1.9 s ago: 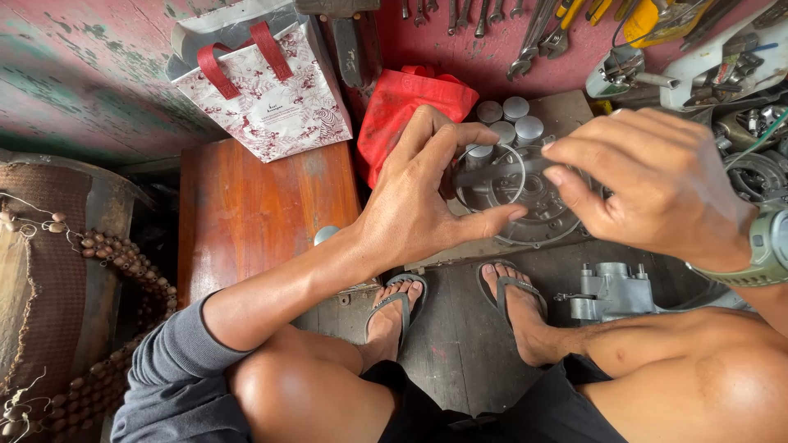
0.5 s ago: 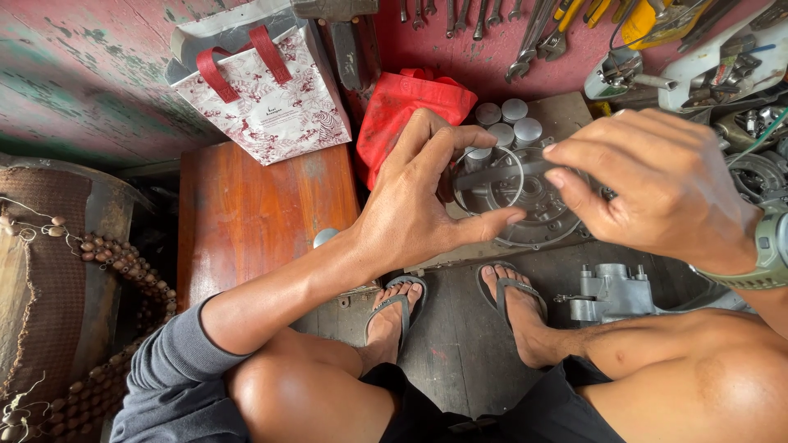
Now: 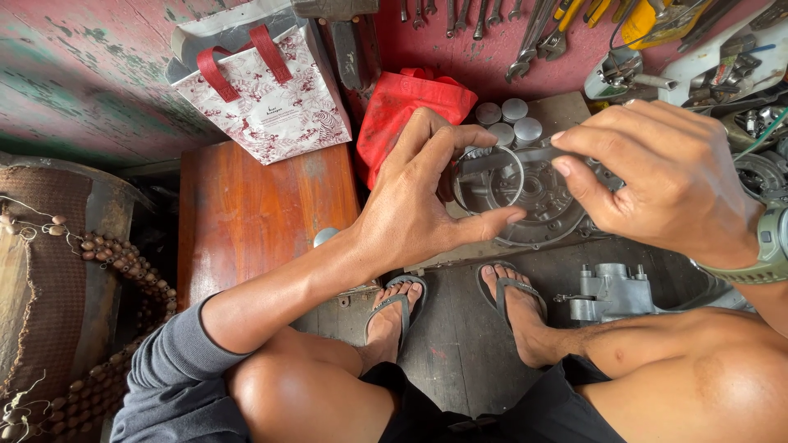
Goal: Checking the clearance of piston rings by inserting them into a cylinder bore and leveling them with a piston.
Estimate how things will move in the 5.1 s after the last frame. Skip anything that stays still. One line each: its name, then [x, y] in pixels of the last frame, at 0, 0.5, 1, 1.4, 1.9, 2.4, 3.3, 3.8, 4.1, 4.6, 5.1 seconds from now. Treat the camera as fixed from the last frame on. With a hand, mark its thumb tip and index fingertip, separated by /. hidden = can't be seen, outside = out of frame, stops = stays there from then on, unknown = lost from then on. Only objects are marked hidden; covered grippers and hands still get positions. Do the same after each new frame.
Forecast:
right hand: [570, 150]/[568, 141] [569, 153]/[565, 142] [562, 162]/[561, 152] [567, 154]/[564, 146] [557, 166]/[555, 157] [566, 159]/[562, 148] [560, 165]/[558, 156] [573, 156]/[568, 143] [571, 154]/[571, 143] [575, 158]/[570, 143] [560, 166]/[558, 156]

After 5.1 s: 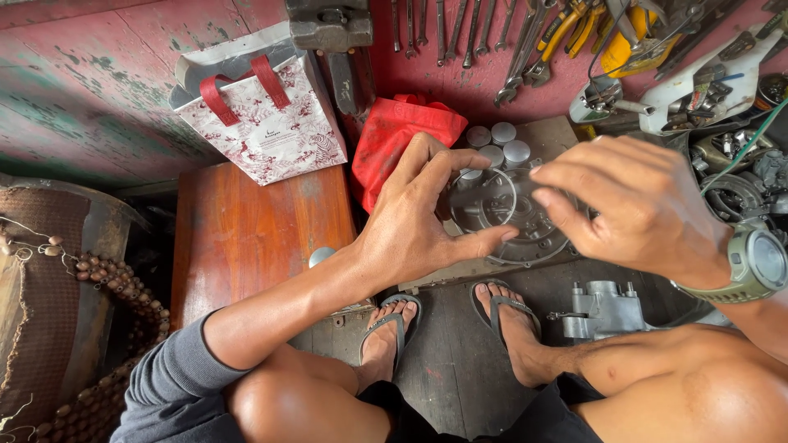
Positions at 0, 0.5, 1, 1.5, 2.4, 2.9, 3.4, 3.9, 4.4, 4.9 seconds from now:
right hand: [547, 185]/[544, 175] [543, 195]/[539, 182] [553, 186]/[549, 176] [562, 178]/[556, 166] [557, 181]/[553, 171] [558, 177]/[553, 164] [549, 188]/[544, 178] [545, 192]/[541, 183] [557, 178]/[555, 167] [555, 179]/[550, 169]

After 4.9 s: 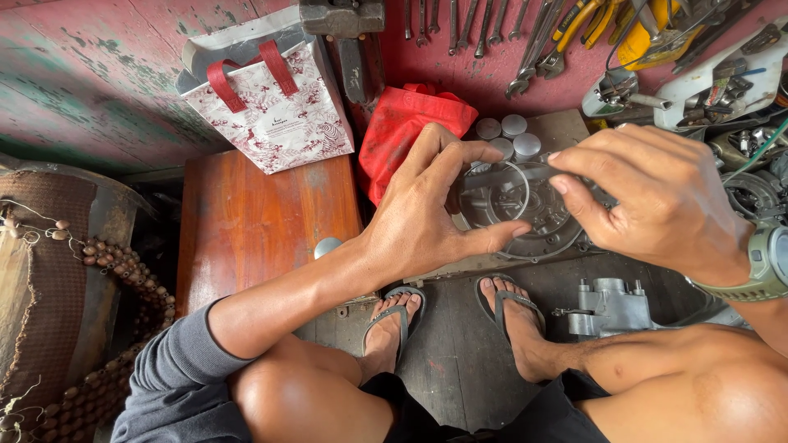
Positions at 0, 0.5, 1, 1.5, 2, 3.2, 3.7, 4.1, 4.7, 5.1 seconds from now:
flat metal file: [523, 172] [520, 184] [517, 187] [525, 172] [522, 177] [525, 172] [518, 187] [524, 176] [524, 174] [517, 189]
right hand: [568, 172]/[564, 161] [563, 183]/[558, 171] [562, 184]/[554, 170] [573, 172]/[570, 158] [570, 177]/[560, 165] [571, 172]/[570, 158] [562, 183]/[558, 173] [568, 174]/[567, 162] [570, 173]/[568, 158] [558, 188]/[553, 175]

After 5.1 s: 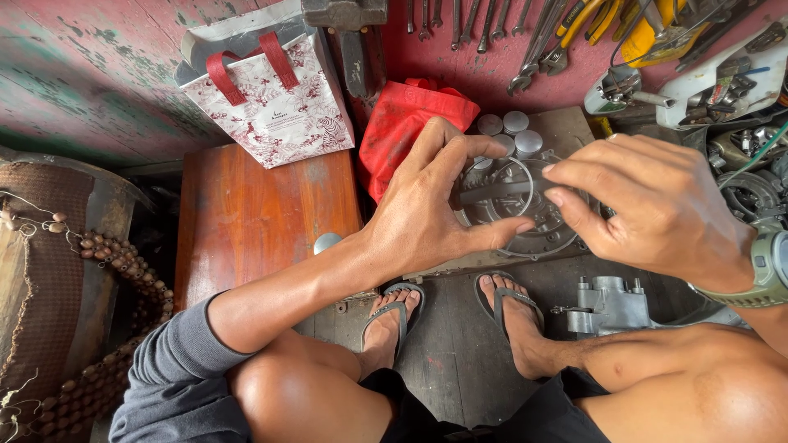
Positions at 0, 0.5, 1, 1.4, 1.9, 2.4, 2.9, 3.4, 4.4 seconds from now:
flat metal file: [520, 187] [526, 173] [528, 170] [523, 180] [529, 170] [525, 176] [521, 188] [525, 177] [525, 176]
right hand: [561, 186]/[557, 173] [572, 172]/[569, 158] [573, 172]/[572, 156] [565, 179]/[560, 167] [575, 170]/[572, 156] [570, 175]/[564, 162] [562, 189]/[556, 174] [570, 176]/[565, 163] [571, 175]/[566, 162]

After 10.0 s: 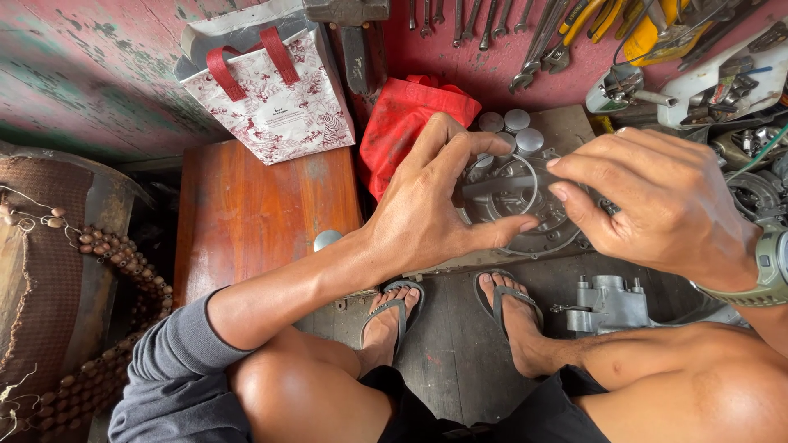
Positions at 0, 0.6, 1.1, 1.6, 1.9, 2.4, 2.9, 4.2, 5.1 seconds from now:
flat metal file: [523, 181] [525, 174] [522, 179] [518, 188] [529, 167] [529, 171] [519, 188] [532, 166] [531, 167]
right hand: [568, 181]/[561, 169] [571, 173]/[566, 160] [570, 178]/[563, 166] [562, 185]/[558, 175] [573, 165]/[570, 154] [574, 170]/[570, 156] [558, 186]/[556, 175] [579, 164]/[573, 151] [576, 166]/[573, 154]

